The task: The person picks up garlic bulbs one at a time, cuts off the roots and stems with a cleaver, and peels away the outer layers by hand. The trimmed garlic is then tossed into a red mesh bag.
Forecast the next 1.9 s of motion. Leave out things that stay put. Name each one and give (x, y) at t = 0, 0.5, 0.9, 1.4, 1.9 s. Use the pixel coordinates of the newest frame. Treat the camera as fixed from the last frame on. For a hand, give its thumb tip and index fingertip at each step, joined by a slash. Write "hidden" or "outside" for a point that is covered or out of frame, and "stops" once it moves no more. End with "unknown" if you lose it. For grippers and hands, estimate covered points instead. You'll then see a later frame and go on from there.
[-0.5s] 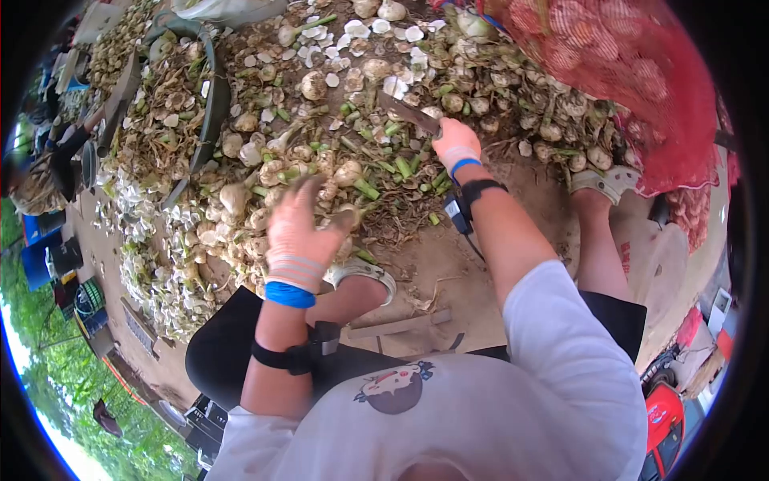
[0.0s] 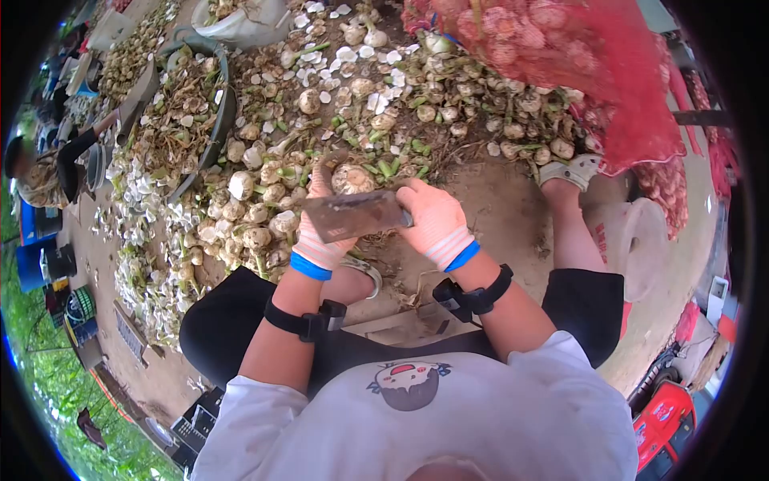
metal cleaver: (354, 215) (414, 165) (415, 137) (417, 105) (343, 224)
large garlic bulb: (352, 182) (353, 204) (270, 176) hidden hidden
garlic bulb with stem: hidden hidden hidden (358, 131) (349, 190)
left hand: (360, 190)/(354, 156) (380, 219)/(364, 177) (295, 193)/(264, 150) (336, 163)/(315, 158) (373, 201)/(351, 169)
right hand: (394, 219)/(400, 203) (430, 196)/(434, 189) (392, 207)/(399, 196) (387, 144)/(381, 142) (388, 223)/(392, 205)

